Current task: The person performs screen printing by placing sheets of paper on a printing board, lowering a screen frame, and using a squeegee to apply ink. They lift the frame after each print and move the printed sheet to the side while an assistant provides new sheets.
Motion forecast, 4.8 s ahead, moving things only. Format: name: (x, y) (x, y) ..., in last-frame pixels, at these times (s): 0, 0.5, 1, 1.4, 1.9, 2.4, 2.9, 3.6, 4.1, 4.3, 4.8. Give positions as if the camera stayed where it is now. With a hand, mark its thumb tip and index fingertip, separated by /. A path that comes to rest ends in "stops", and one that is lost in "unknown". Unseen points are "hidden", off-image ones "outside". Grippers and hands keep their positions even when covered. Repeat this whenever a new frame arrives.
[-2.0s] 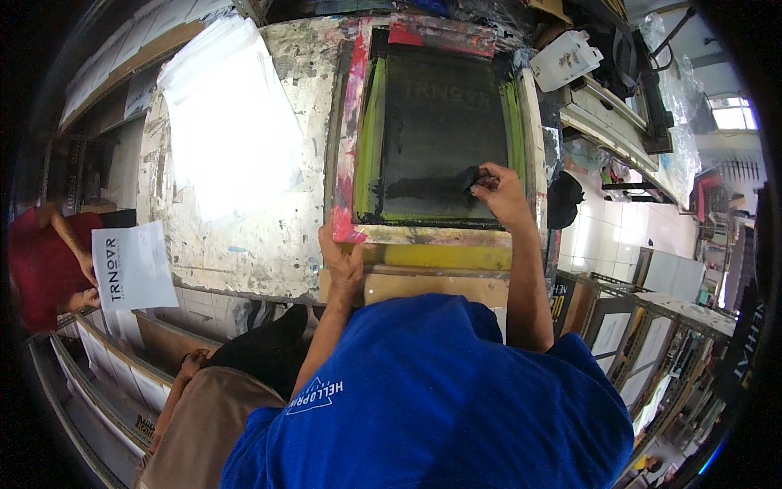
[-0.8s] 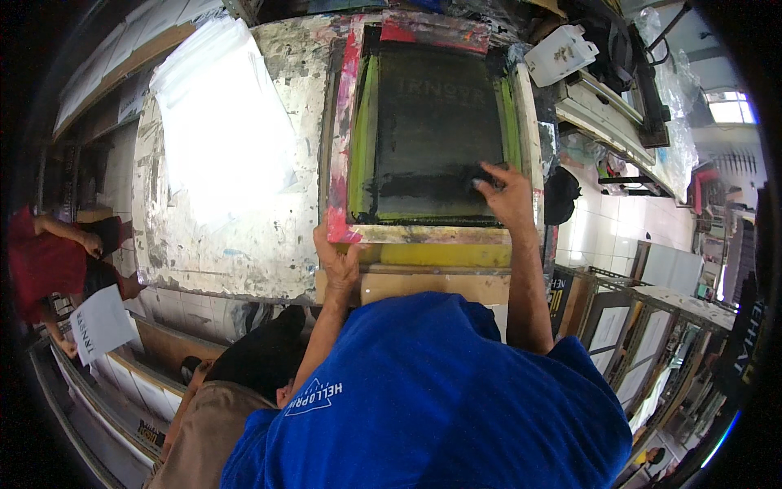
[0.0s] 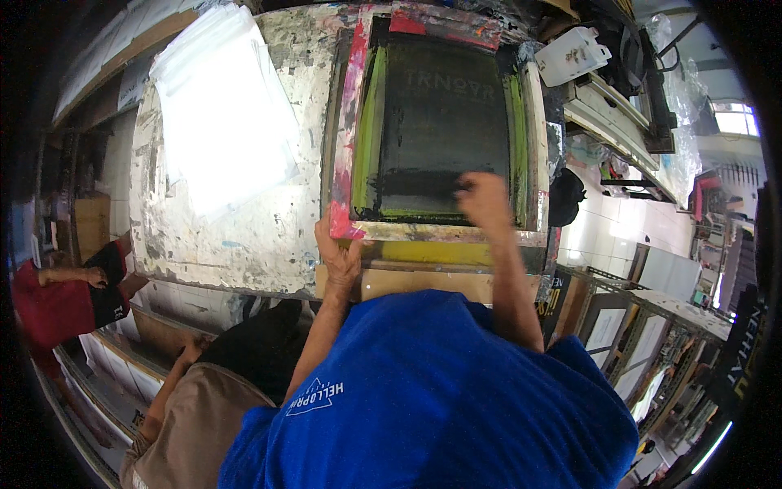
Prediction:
wooden screen printing frame: (440, 125) (440, 128) (449, 129) (475, 117) (468, 116) (456, 117) (465, 122) (475, 107) (468, 84) (475, 77) (459, 25)
small ink-soaked wad: (462, 186) (506, 179) (574, 167) hidden hidden hidden hidden hidden hidden hidden (584, 142)
black cloth: (566, 197) (566, 197) (566, 197) (555, 221) (509, 249) hidden hidden (534, 207) (559, 203) (566, 195) (566, 195)
left hand: (369, 237)/(333, 207) (362, 238)/(329, 208) (350, 234)/(322, 210) (336, 192)/(302, 164) (346, 205)/(279, 162) (366, 227)/(307, 176) (363, 233)/(303, 185) (363, 174)/(280, 113) (369, 155)/(290, 89) (370, 127)/(274, 57) (291, 161)/(283, 154)
right hand: (458, 197)/(459, 183) (512, 177)/(513, 166) (565, 167)/(575, 151) (578, 198)/(582, 189) (516, 241)/(526, 231) (404, 164)/(408, 146) (385, 162)/(390, 144) (554, 174)/(570, 170) (580, 197)/(589, 186) (650, 222)/(671, 211) (650, 115)/(678, 78)

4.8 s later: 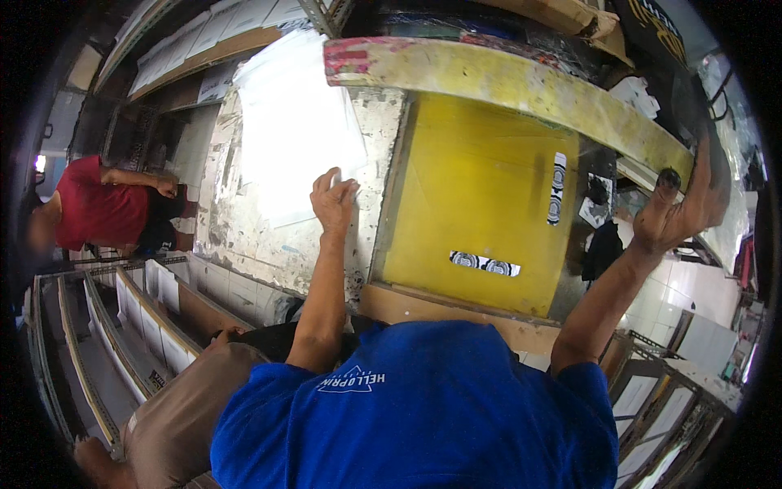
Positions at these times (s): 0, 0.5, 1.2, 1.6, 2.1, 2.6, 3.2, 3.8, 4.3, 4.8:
wooden screen printing frame: (519, 76) (518, 70) (526, 82) (516, 114) (495, 172) (496, 172) (496, 168) (484, 167) stops
red ink-stained squeegee: (511, 46) (511, 46) (511, 46) (511, 46) (511, 46) (501, 67) (478, 252) (486, 234) (506, 112) (506, 74)
white sheet: (305, 128) (408, 165) (498, 186) (501, 213) hidden hidden hidden hidden hidden hidden
left hand: (359, 185)/(352, 178) (434, 209)/(430, 180) (508, 249)/(521, 221) (473, 236)/(449, 170) (421, 274)/(391, 237) (421, 272)/(392, 238) (426, 270)/(394, 230) (423, 268)/(398, 232) (419, 270)/(396, 238) (415, 271)/(395, 241)
right hand: (671, 171)/(705, 129) (678, 165)/(705, 122) (668, 171)/(701, 127) (640, 216)/(676, 172) (532, 134)/(542, 92) (508, 79)/(499, 58) (494, 256)/(483, 230) (489, 243)/(481, 202) (506, 121)/(499, 85) (511, 78)/(503, 54)

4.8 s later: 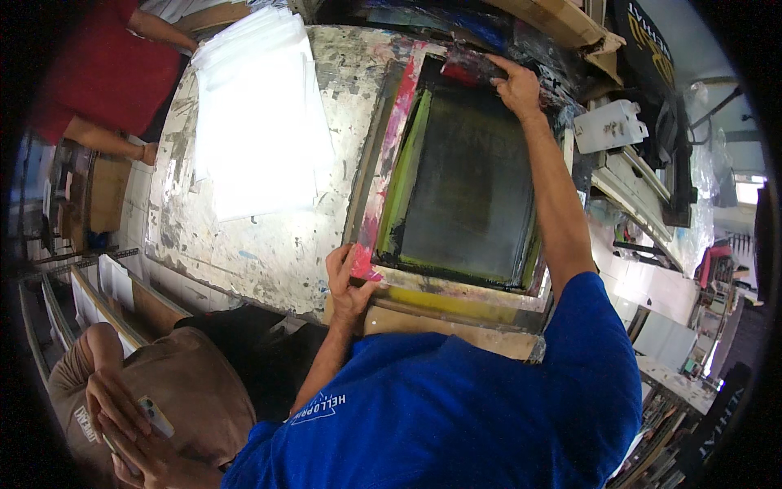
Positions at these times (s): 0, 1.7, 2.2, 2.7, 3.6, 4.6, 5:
wooden screen printing frame: (467, 177) hidden (555, 83) (559, 79) (552, 65) (538, 70) (520, 70)
white sheet: hidden (468, 182) (342, 151) (223, 157) (223, 157) (223, 157) hidden
white sheet: hidden hidden hidden hidden (393, 173) (479, 195) (489, 207)
left hand: (381, 277)/(359, 247) (434, 89)/(431, 88) (240, 134)/(239, 132) (264, 167)/(252, 160) (410, 211)/(405, 178) (483, 242)/(491, 210) (484, 230)/(488, 189)

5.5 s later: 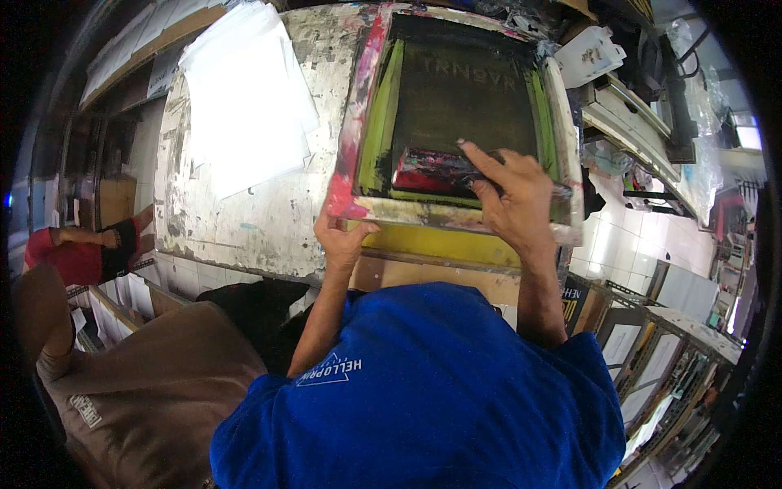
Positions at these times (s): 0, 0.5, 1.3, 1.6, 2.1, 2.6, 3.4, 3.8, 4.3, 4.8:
wooden screen printing frame: (457, 120) (453, 118) (453, 118) (453, 124) (464, 113) (489, 21) outside outside outside outside
red ink-stained squeegee: (470, 177) (460, 159) (462, 27) (475, 27) (486, 163) outside hidden hidden hidden hidden
white sheet: (463, 129) (463, 129) (463, 129) (463, 129) (463, 129) (463, 129) (463, 112) (307, 132) (79, 287) (79, 287)
left hand: (379, 223)/(342, 183) (380, 229)/(351, 197) (381, 235)/(351, 202) (381, 236)/(351, 203) (371, 210)/(334, 184) (373, 52)/(363, 42) (373, 51)/(369, 52) (221, 146)/(219, 148) (212, 159)/(198, 162) (294, 134)/(290, 133)
right hand: (472, 186)/(464, 145) (456, 169)/(442, 130) (458, 29)/(446, 8) (475, 30)/(473, 4) (486, 170)/(466, 119) outside outside unknown

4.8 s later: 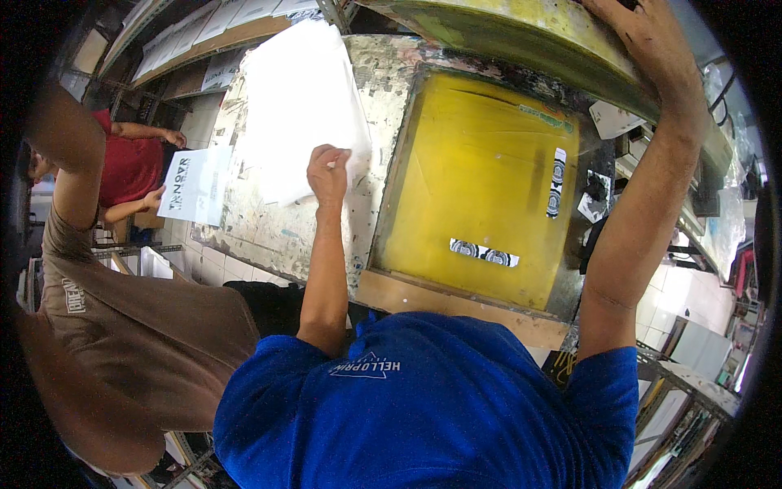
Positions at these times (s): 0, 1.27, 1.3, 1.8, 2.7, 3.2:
wooden screen printing frame: (550, 43) (538, 61) (541, 62) (524, 113) (495, 161) (495, 161)
red ink-stained squeegee: hidden hidden hidden (552, 87) (503, 177) (510, 87)
white sheet: (305, 116) (494, 175) (497, 175) (505, 194) hidden hidden
left hand: (347, 154)/(343, 152) (501, 225)/(512, 195) (501, 225)/(512, 194) (431, 195)/(366, 114) (410, 256)/(395, 221) (413, 258)/(395, 224)
right hand: (582, 1)/outside outside outside (569, 119)/(554, 56) (500, 186)/(490, 148) (506, 97)/(497, 63)

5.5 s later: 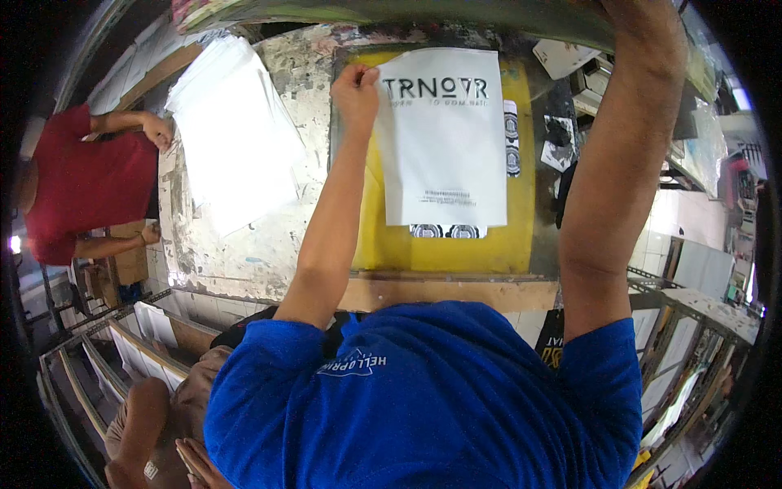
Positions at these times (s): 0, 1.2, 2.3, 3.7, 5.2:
wooden screen printing frame: (446, 12) outside (451, 2) (436, 70) (437, 132)
red ink-stained squeegee: hidden hidden hidden (449, 36) (430, 37)
white sheet: (442, 138) (189, 218) hidden hidden hidden
white sheet: hidden (225, 147) (404, 128) (437, 168) hidden
left hand: (368, 75)/(364, 76) (290, 192)/(281, 186) (434, 178)/(432, 146) (372, 187)/(304, 128) (380, 257)/(347, 229)

